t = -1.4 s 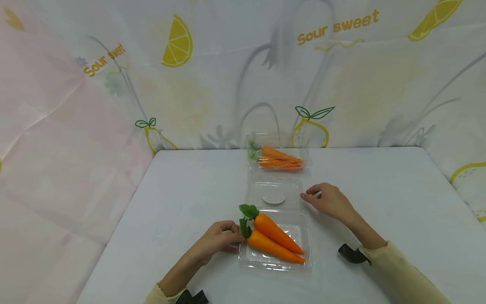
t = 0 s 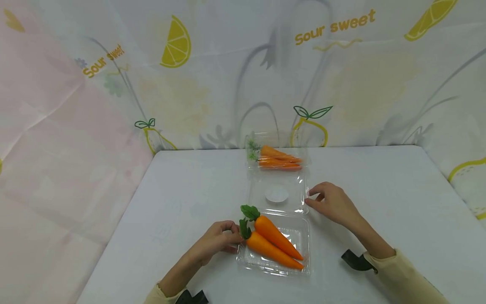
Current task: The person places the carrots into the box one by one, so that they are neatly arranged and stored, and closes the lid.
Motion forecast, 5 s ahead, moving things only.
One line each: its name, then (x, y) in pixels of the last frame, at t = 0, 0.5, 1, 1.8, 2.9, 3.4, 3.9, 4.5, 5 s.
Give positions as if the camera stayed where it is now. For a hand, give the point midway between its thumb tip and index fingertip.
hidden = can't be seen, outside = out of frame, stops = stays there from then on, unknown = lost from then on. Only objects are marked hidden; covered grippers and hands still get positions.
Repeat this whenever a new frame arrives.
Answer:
left hand: (237, 239) (237, 242) (237, 238) (240, 227) (242, 245) (243, 252) (243, 250) stops
right hand: (304, 199) (304, 201) (302, 192) (305, 201) (305, 212) (305, 221) (306, 248) (308, 248) (305, 242)

